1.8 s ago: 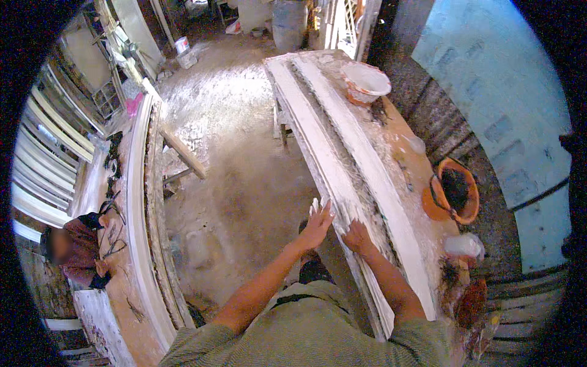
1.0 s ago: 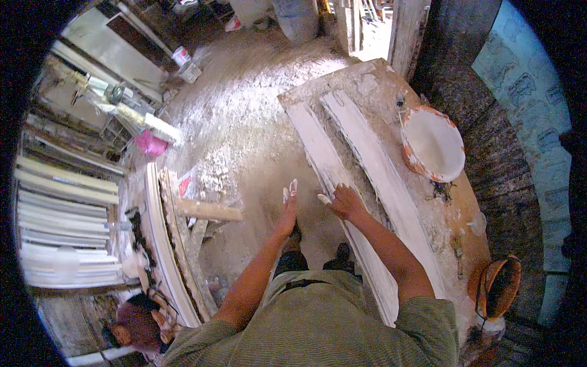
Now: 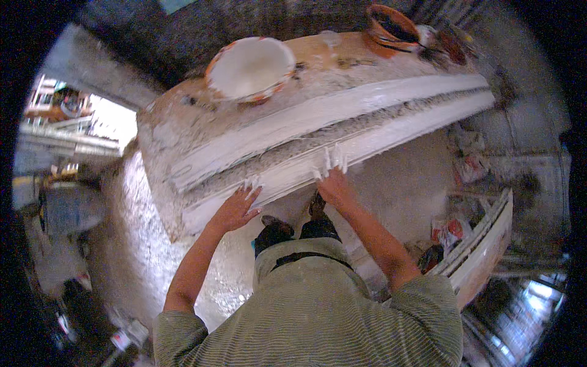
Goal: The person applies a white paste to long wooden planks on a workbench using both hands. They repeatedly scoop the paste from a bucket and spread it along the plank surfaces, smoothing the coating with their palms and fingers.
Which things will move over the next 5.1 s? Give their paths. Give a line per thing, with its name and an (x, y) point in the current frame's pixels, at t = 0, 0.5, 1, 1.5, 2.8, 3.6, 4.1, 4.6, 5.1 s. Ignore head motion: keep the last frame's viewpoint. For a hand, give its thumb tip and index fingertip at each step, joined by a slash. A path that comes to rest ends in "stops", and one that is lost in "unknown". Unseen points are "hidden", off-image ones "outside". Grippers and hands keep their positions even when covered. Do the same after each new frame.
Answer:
left hand: (258, 210)/(258, 187) (314, 182)/(320, 161) (397, 151)/(397, 136) (357, 167)/(358, 144) (393, 149)/(389, 131) (430, 132)/(429, 119) (449, 130)/(448, 120) (408, 146)/(406, 132) (436, 126)/(435, 114)
right hand: (315, 179)/(322, 168) (358, 139)/(363, 142) (406, 128)/(407, 126) (379, 137)/(384, 137) (418, 118)/(419, 121) (432, 108)/(433, 114) (453, 107)/(454, 109) (412, 129)/(413, 131) (444, 103)/(443, 109)

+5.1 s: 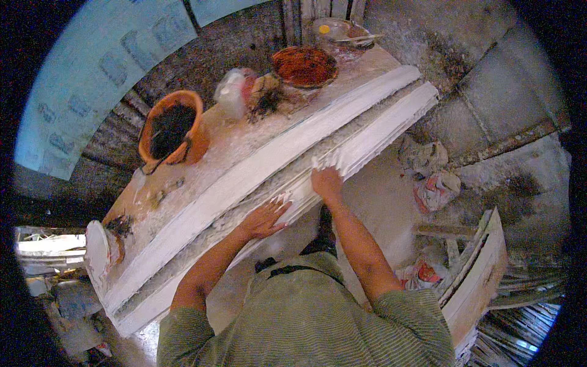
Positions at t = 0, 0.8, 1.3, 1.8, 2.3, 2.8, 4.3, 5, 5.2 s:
left hand: (286, 225)/(288, 202) (350, 181)/(350, 164) (370, 155)/(366, 136) (410, 121)/(405, 109) (429, 116)/(423, 105) (393, 149)/(386, 134) (375, 157)/(375, 144) (348, 183)/(350, 168) (368, 166)/(369, 151)
right hand: (311, 171)/(321, 173) (350, 156)/(360, 148) (404, 106)/(406, 109) (407, 107)/(408, 108) (434, 95)/(436, 94) (410, 116)/(410, 114) (382, 142)/(385, 142) (350, 152)/(359, 151) (375, 127)/(383, 127)

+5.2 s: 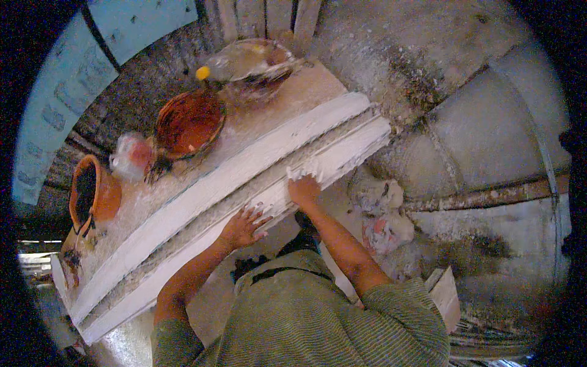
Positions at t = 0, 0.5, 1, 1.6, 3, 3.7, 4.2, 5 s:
left hand: (266, 235)/(271, 216) (332, 186)/(335, 170) (310, 198)/(303, 177) (298, 200)/(289, 178) (161, 319)/(150, 318) (118, 338)/(116, 336) (106, 351)/(105, 348) (73, 328)/(72, 325)
right hand: (290, 180)/(305, 177) (371, 133)/(374, 134) (329, 180)/(328, 171) (355, 142)/(362, 140) (181, 282)/(170, 272) (126, 326)/(123, 316) (103, 335)/(98, 326) (77, 306)/(77, 299)

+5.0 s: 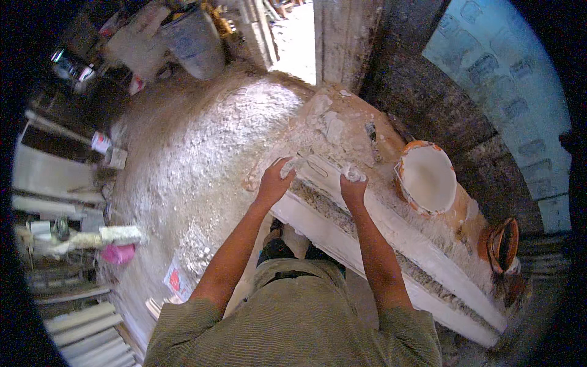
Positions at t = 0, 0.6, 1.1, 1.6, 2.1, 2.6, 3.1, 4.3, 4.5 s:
small plaster-coated scraper: hidden (341, 156) (322, 142) (335, 148) (320, 161) (319, 172) (357, 207) (373, 215) (373, 215)
left hand: (295, 173)/(290, 160) (298, 164)/(299, 157) (263, 133)/(264, 126) (303, 140)/(299, 130) (298, 167)/(297, 157) (289, 158)/(291, 157) (301, 163)/(298, 153) (299, 159)/(298, 152) (298, 159)/(297, 152)
right hand: (338, 175)/(346, 171) (328, 159)/(340, 161) (310, 145)/(317, 140) (327, 157)/(335, 153) (309, 180)/(318, 174) (307, 182)/(313, 176) (364, 197)/(361, 194) (363, 219)/(374, 212) (362, 219)/(371, 213)

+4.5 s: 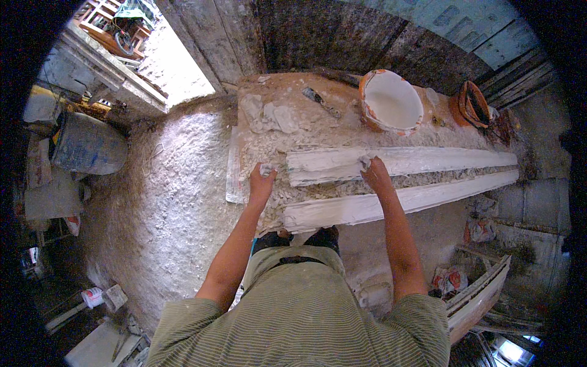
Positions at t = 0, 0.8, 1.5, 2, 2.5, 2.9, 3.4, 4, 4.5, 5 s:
small plaster-coated scraper: (365, 162) (371, 142) hidden hidden hidden hidden hidden hidden hidden hidden
left hand: (275, 170)/(268, 165) (276, 173)/(270, 168) (277, 175)/(266, 168) (260, 162)/(247, 157) (306, 173)/(310, 152) (331, 183)/(342, 163) (385, 189)/(394, 173) (280, 184)/(288, 166) (310, 163)/(318, 146) (297, 177)/(310, 167)
right hand: (360, 172)/(363, 162) (360, 151)/(364, 140) (293, 192)/(304, 169) (300, 164)/(310, 169) (329, 167)/(337, 170) (361, 156)/(363, 165) (412, 167)/(415, 168) (310, 186)/(322, 168) (281, 200)/(289, 185) (366, 170)/(367, 169)

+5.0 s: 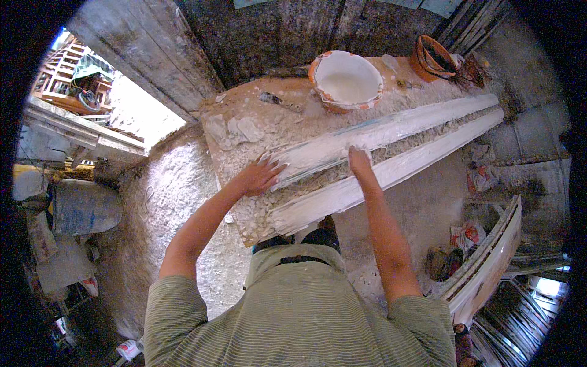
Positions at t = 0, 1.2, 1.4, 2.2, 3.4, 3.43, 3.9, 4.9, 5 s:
left hand: (277, 181)/(287, 167) (363, 158)/(369, 149) (389, 143)/(393, 132) (273, 182)/(266, 160) (399, 142)/(403, 136) (402, 140)/(406, 134) (378, 146)/(380, 134) (420, 128)/(420, 120) (414, 131)/(414, 123)
right hand: (342, 153)/(344, 152) (371, 152)/(374, 155) (407, 137)/(409, 139) (300, 170)/(311, 159) (422, 128)/(421, 129) (423, 129)/(422, 129) (395, 139)/(401, 133) (437, 120)/(436, 121) (425, 130)/(425, 131)

